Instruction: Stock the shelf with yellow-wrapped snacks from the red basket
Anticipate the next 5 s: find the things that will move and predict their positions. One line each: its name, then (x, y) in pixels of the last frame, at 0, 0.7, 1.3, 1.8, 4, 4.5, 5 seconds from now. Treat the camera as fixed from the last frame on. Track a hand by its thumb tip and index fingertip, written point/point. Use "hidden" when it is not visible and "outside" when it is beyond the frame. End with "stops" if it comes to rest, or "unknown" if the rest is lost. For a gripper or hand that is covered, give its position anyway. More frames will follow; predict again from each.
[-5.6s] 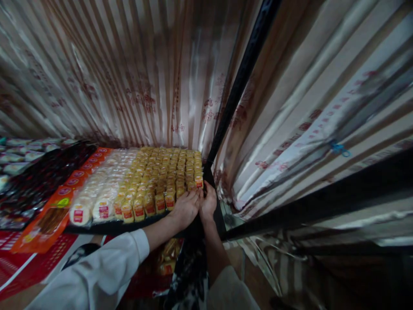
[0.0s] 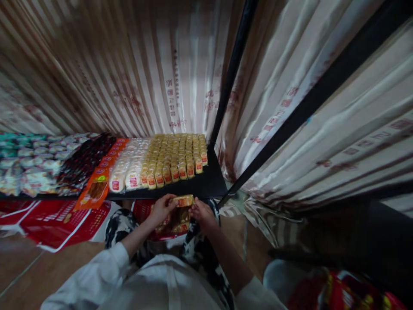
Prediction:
yellow-wrapped snack with red label: (185, 201) (209, 179) (206, 162) stops
left hand: (179, 202)/(177, 201) (206, 184)/(203, 183) (208, 176)/(207, 171) (205, 175)/(204, 170) unknown
right hand: (194, 197)/(194, 204) (208, 185)/(210, 179) (208, 166)/(208, 160) (206, 167)/(206, 160) unknown

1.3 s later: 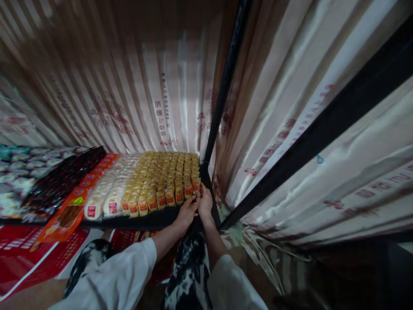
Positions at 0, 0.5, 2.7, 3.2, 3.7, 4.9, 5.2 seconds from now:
yellow-wrapped snack with red label: hidden hidden hidden hidden (146, 240) (187, 223) (195, 214)

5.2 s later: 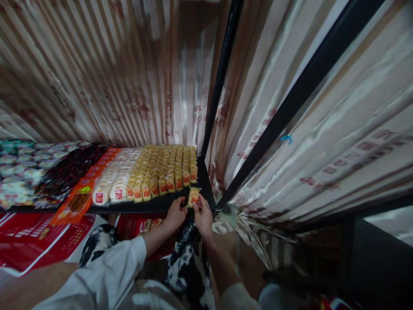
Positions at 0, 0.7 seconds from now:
yellow-wrapped snack with red label: (194, 197) (195, 179)
left hand: (187, 208)/(187, 200) (189, 201)/(192, 193)
right hand: (195, 202)/(197, 193) (197, 184)/(197, 177)

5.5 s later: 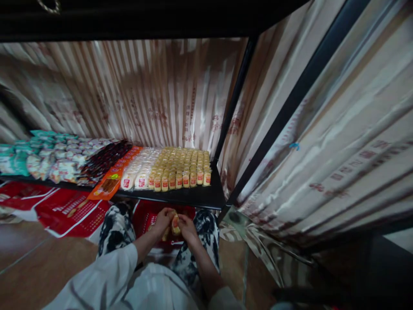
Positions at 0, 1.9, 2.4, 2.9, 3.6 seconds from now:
yellow-wrapped snack with red label: (176, 225) (216, 153) (214, 155) stops
left hand: (174, 213)/(174, 212) (215, 153)/(218, 153) (214, 155)/(216, 155) (213, 155)/(214, 155) (211, 169)/(217, 170)
right hand: (174, 217)/(174, 217) (214, 162)/(211, 162) (215, 162)/(211, 162) (217, 162)/(213, 163) (217, 177)/(216, 176)

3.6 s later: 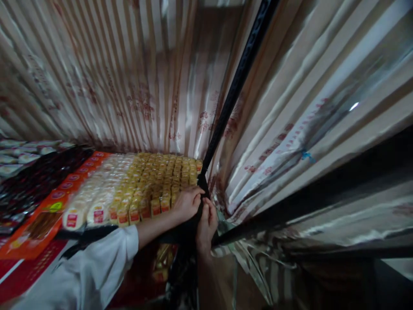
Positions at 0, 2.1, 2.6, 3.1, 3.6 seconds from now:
yellow-wrapped snack with red label: hidden hidden (133, 257) (141, 261) (157, 247)

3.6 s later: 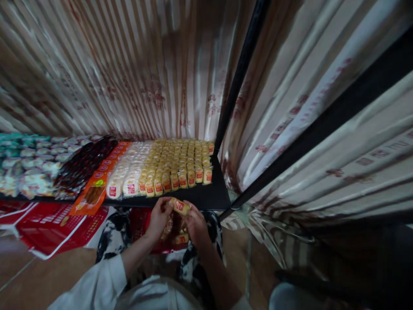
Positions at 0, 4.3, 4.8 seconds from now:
yellow-wrapped snack with red label: (181, 207) (212, 150) (212, 150)

